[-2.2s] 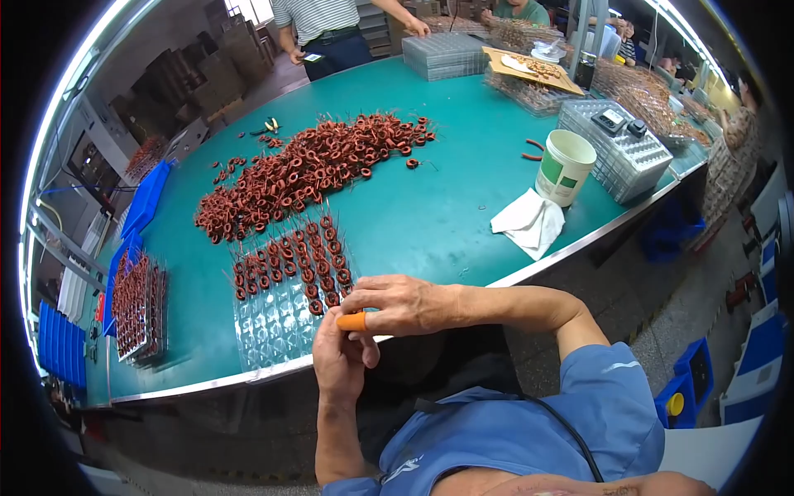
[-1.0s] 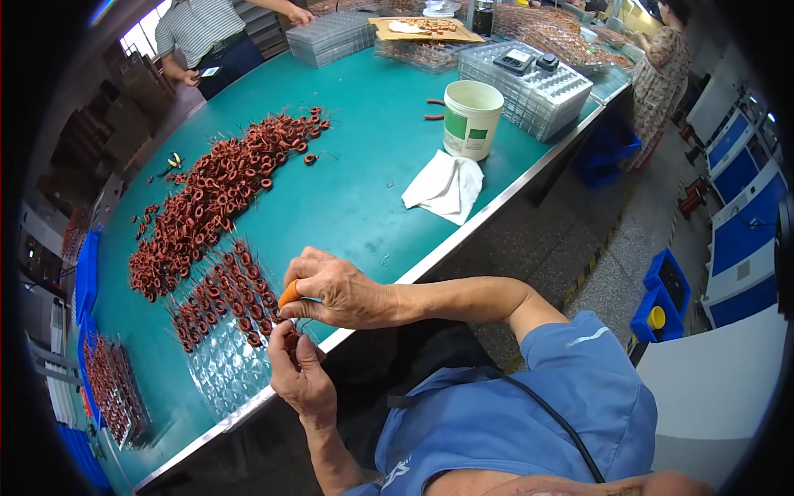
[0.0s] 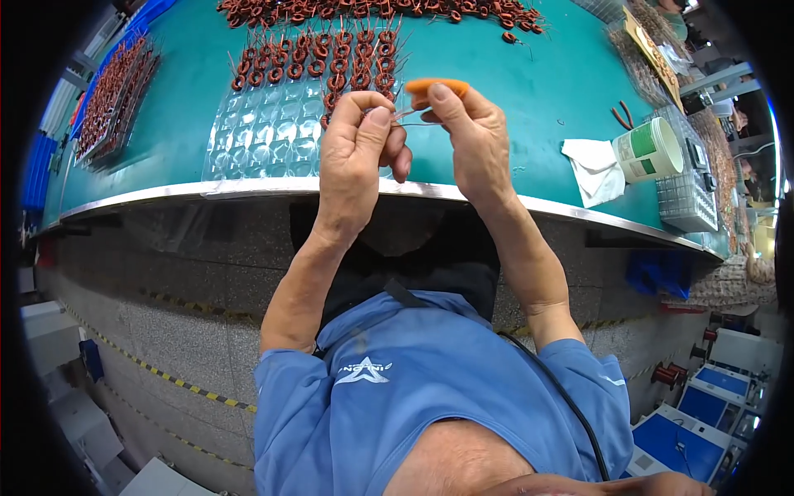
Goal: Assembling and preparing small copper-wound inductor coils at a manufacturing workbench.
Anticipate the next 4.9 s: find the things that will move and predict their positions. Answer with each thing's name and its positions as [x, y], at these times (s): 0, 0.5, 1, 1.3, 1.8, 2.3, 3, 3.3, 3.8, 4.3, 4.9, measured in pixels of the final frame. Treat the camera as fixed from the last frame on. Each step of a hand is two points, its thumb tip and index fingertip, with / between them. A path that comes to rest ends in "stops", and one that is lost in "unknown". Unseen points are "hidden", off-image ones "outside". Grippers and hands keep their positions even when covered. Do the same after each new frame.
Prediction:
copper-wound ring coil: [372, 120] [389, 129] [394, 136] [384, 143] [380, 155] [395, 135] [417, 169] [409, 171] [384, 165] [360, 160] [351, 167]
left hand: [380, 108]/[395, 108] [407, 133]/[409, 109] [410, 145]/[415, 124] [381, 150]/[398, 141] [384, 158]/[390, 145] [388, 136]/[402, 125] [420, 194]/[426, 158] [403, 190]/[431, 165] [388, 183]/[393, 165] [360, 158]/[368, 131] [359, 159]/[375, 155]
right hand: [441, 86]/[420, 90] [439, 121]/[416, 125] [460, 108]/[435, 129] [427, 132]/[431, 97] [430, 133]/[415, 139] [505, 125]/[473, 120] [446, 147]/[435, 164] [445, 155]/[434, 168] [417, 155]/[411, 171] [393, 138]/[388, 140] [401, 114]/[386, 112]

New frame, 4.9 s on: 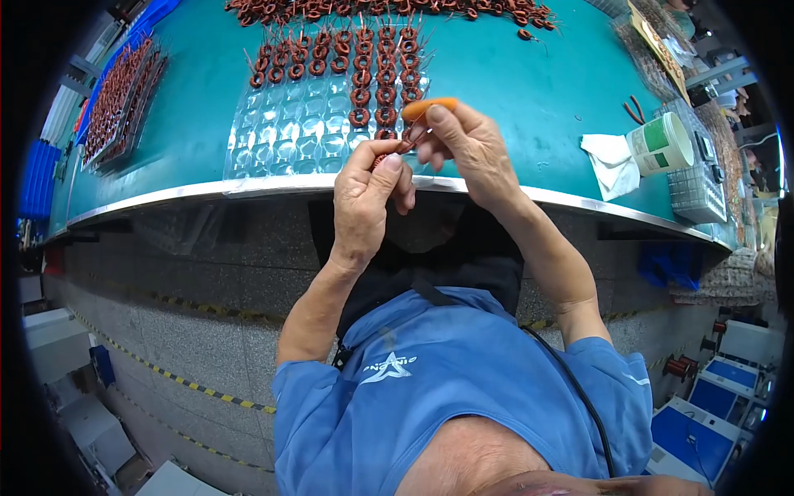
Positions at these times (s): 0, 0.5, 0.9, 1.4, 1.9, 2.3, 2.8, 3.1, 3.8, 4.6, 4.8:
copper-wound ring coil: [386, 162] [389, 184] [358, 138] stops
copper-wound ring coil: [525, 35] [525, 35] [525, 35] [525, 35] [470, 68] [426, 184] [470, 181] hidden hidden [450, 190] [461, 196]
left hand: [392, 154]/[406, 151] [394, 204]/[380, 177] [362, 212]/[357, 193] [381, 250]/[385, 244] [410, 228]/[411, 208] [438, 190]/[425, 169] [459, 184]/[465, 181] [447, 172]/[459, 178] [448, 168]/[461, 163] [462, 194]/[470, 180] [463, 200]/[480, 196]
right hand: [434, 110]/[416, 108] [412, 165]/[407, 157] [364, 125]/[367, 118] [518, 29]/[524, 10] [494, 72]/[481, 72] [461, 163]/[447, 164] [477, 168]/[470, 160] [472, 206]/[477, 191] [493, 150]/[479, 143] [498, 158]/[486, 154] [500, 167]/[485, 161]

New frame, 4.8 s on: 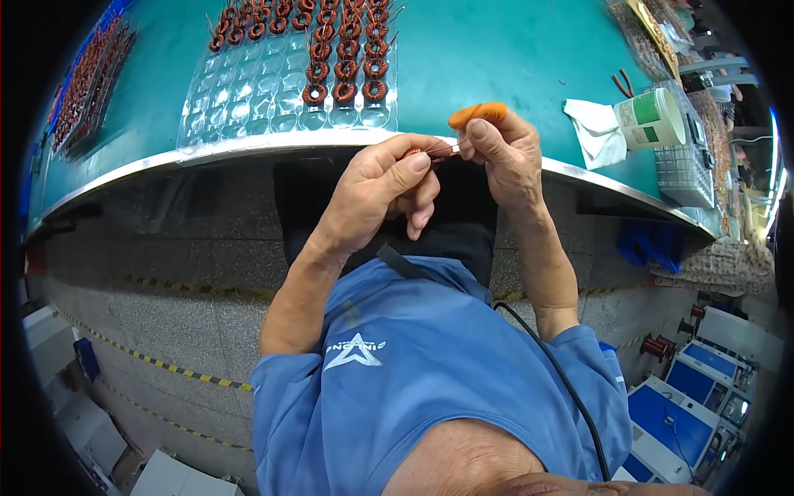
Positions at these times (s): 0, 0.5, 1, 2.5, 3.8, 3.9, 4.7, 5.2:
copper-wound ring coil: [426, 153] [420, 182] [413, 198] [427, 186] [394, 186] [388, 188] [348, 165] [374, 117]
left hand: [428, 157]/[449, 155] [437, 188]/[450, 170] [443, 209]/[439, 187] [441, 206]/[437, 164] [415, 200]/[399, 169] [406, 204]/[397, 171] [350, 187]/[339, 142] [337, 228]/[343, 218]
right hand: [472, 122]/[456, 117] [467, 130]/[459, 143] [467, 167]/[464, 158] [453, 161]/[452, 172] [436, 166]/[431, 176] [434, 165]/[429, 175] [387, 145]/[388, 135] [381, 119]/[390, 92]

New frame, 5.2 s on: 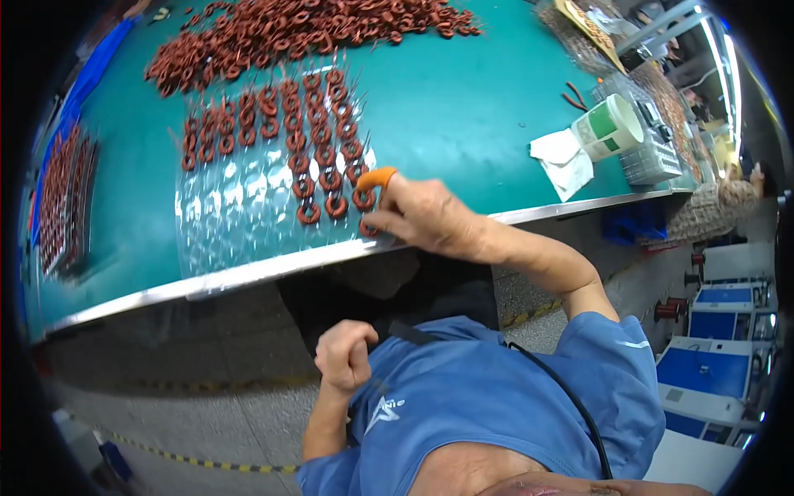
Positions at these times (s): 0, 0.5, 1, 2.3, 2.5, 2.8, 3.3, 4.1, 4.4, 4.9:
copper-wound ring coil: hidden [482, 32] [461, 59] [364, 257] [374, 261] [388, 268] [369, 264] [391, 266] [398, 271] [417, 271]
left hand: [362, 331]/[366, 322] [381, 313]/[382, 304] [409, 310]/[409, 300] [361, 254]/[384, 235] [396, 237]/[403, 229] [384, 265]/[395, 262] [387, 272]/[380, 245] [394, 278]/[405, 253] [396, 269]/[407, 256] [435, 291]/[425, 259]
right hand: [373, 221]/[374, 192] [483, 32]/[489, 18] [476, 57]/[477, 63] [416, 254]/[428, 240] [426, 246]/[443, 238] [419, 233]/[415, 223] [409, 220]/[394, 227] [427, 208]/[414, 226] [436, 221]/[427, 219] [443, 243]/[435, 259]

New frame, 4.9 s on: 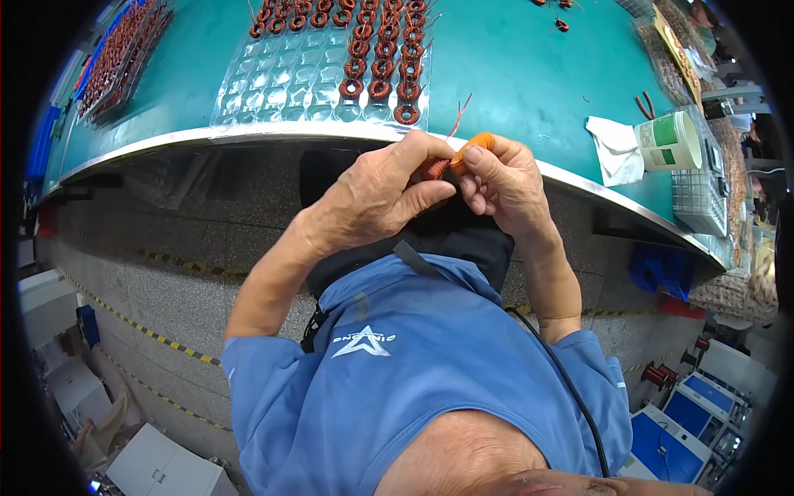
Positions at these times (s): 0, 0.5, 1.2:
left hand: [448, 191]/[448, 153] [443, 184]/[441, 163] [417, 163]/[415, 158]
right hand: [472, 147]/[459, 164] [464, 154]/[463, 159] [438, 138]/[435, 148]

